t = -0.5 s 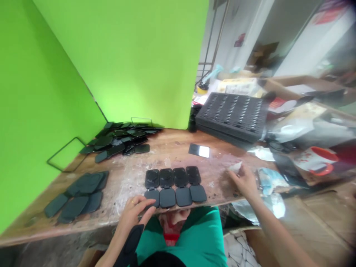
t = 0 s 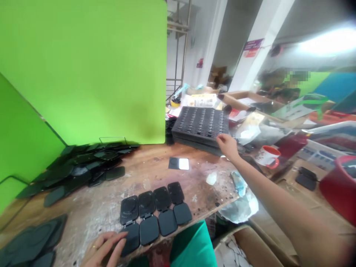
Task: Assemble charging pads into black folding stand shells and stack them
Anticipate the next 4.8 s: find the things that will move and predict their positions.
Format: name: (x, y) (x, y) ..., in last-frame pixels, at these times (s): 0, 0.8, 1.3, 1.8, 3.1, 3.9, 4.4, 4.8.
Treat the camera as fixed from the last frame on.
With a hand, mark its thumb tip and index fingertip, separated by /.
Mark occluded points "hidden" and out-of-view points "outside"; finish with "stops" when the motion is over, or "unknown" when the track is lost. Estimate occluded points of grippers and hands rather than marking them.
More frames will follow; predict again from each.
silver magnet ring: hidden hidden (185, 140) hidden (130, 208) stops
silver magnet ring: hidden hidden hidden hidden hidden hidden (186, 129) (159, 167)
right hand: (218, 139)/(216, 140) (196, 133)/(197, 132) (187, 137)/(190, 140) (140, 196)/(142, 199) (189, 131)/(191, 133) (191, 131)/(191, 133) (186, 128)/(188, 130) (163, 165)/(164, 166)

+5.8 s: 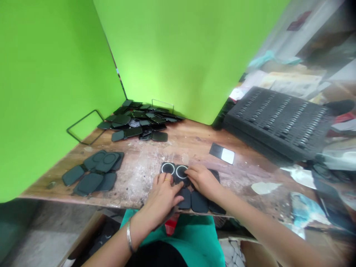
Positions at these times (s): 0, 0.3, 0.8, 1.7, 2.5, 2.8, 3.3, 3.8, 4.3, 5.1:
silver magnet ring: hidden hidden hidden (239, 129) (198, 173) stops
dark gray cover pad with circle: hidden hidden hidden (188, 220) (188, 218) (188, 218) (187, 215) (188, 216) (194, 219) (204, 223)
left hand: (182, 197)/(184, 183) (178, 193)/(182, 182) (185, 193)/(189, 183) (199, 201)/(199, 185) (200, 203)/(200, 185) (199, 202)/(199, 185) (198, 199)/(200, 185) (199, 201)/(199, 185) (195, 197)/(198, 184) (215, 203)/(214, 188)
right hand: (188, 175)/(185, 177) (216, 146)/(214, 148) (255, 119)/(253, 119) (245, 128)/(248, 127) (204, 182)/(200, 183) (202, 182)/(200, 183) (253, 155)/(247, 157) (205, 175)/(199, 170) (230, 156)/(227, 158) (287, 130)/(285, 129)

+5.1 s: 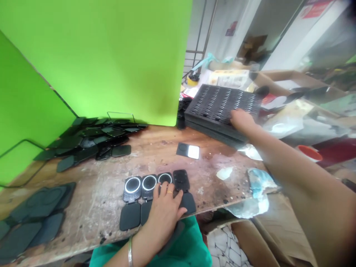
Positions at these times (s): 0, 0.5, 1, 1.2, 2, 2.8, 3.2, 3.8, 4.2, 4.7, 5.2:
silver magnet ring: hidden (210, 133) (181, 168) (179, 176) (180, 176) (181, 177) (180, 177) (179, 181) stops
dark gray cover pad with circle: (175, 234) (177, 232) (177, 234) (178, 234) (175, 233) (175, 233) (175, 233) (133, 209) (117, 235) outside (144, 197)
left hand: (184, 207)/(182, 191) (186, 210)/(182, 192) (186, 211)/(183, 193) (186, 211)/(183, 193) (186, 209)/(184, 191) (186, 210)/(183, 192) (186, 210)/(183, 192) (153, 181)/(151, 177) unknown
right hand: (232, 120)/(231, 119) (213, 130)/(216, 131) (189, 170)/(187, 172) (187, 181)/(182, 181) (182, 179)/(181, 171) (180, 179)/(182, 174) (181, 180)/(181, 172) (168, 194)/(167, 197) (132, 214)/(127, 216) outside (155, 201)/(159, 206)

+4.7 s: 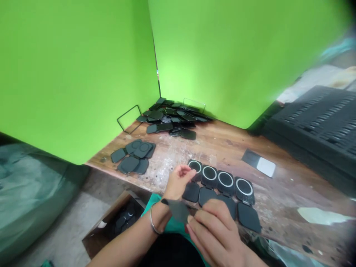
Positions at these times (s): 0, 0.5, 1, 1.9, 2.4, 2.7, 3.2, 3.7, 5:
black folding stand shell: (192, 182) (190, 178) (186, 176) (199, 199) stops
dark gray cover pad with circle: (178, 210) (220, 179) (217, 180) (213, 190) stops
left hand: (195, 169)/(189, 170) (196, 191)/(196, 180) (187, 178)/(186, 168) (203, 194)/(206, 189) (203, 194)/(207, 190) (203, 195)/(207, 190) (203, 196)/(206, 190) (204, 195)/(207, 191) (203, 192)/(205, 189)
right hand: (195, 224)/(188, 229) (233, 188)/(236, 195) (228, 180)/(228, 184) (224, 187)/(225, 189) (223, 187)/(225, 191) (223, 188)/(226, 193) (222, 188)/(227, 194) (222, 187)/(227, 193) (222, 189)/(224, 197)

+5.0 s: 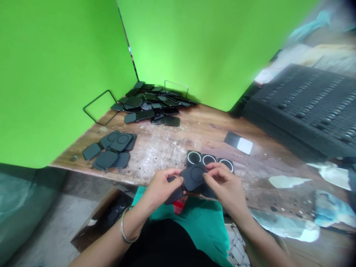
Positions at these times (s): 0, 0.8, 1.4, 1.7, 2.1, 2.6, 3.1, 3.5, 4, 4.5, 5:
black folding stand shell: (184, 186) (182, 187) (112, 150) (106, 141) stops
dark gray cover pad with circle: (194, 177) (193, 175) (121, 139) (114, 136) stops
dark gray cover pad with circle: (232, 139) (232, 139) (232, 139) (232, 139) (232, 139) (231, 135) (233, 135) (197, 147) (186, 158) (213, 161) (274, 256)
white adhesive backing sheet: (244, 145) (244, 145) (244, 145) (244, 145) (244, 145) (241, 145) (239, 145) (198, 168) (188, 181) (191, 177) (245, 234)
left hand: (186, 179)/(189, 176) (186, 182)/(185, 177) (105, 140)/(110, 142) (108, 137)/(108, 138) (179, 161)/(178, 161) (186, 170)/(185, 170) (183, 169)/(182, 168) (187, 163)/(185, 159) (184, 169)/(183, 168) (181, 176)/(180, 174) (228, 212)/(224, 201)
right hand: (204, 173)/(206, 181) (194, 170)/(200, 170) (194, 168)/(191, 179) (209, 171)/(209, 182) (237, 150)/(233, 150) (232, 142)/(240, 136) (237, 131)/(242, 133) (204, 154)/(204, 160) (194, 167)/(189, 165) (226, 153)/(222, 159) (260, 225)/(255, 230)

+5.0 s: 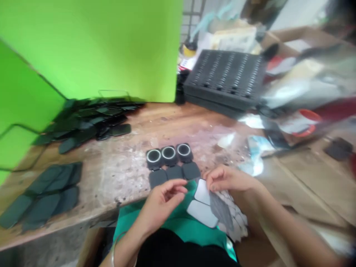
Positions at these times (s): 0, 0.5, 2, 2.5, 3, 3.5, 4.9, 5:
black folding stand shell: (156, 169) (156, 169) (148, 169) (141, 194) (142, 195) stops
dark gray cover pad with circle: (221, 210) hidden (162, 160) (144, 181) stops
white adhesive backing sheet: (202, 205) (250, 218) hidden hidden hidden hidden hidden hidden
left hand: (185, 195)/(185, 186) (186, 186)/(186, 196) (144, 178)/(144, 167) (137, 188)/(144, 183) (138, 191)/(146, 184) (139, 190)/(147, 184) stops
right hand: (210, 191)/(211, 196) (234, 191)/(237, 196) (166, 156)/(172, 160) (149, 173)/(159, 174) (148, 175)/(158, 177) (149, 175)/(158, 178) (152, 175)/(159, 181) (153, 175)/(160, 181)

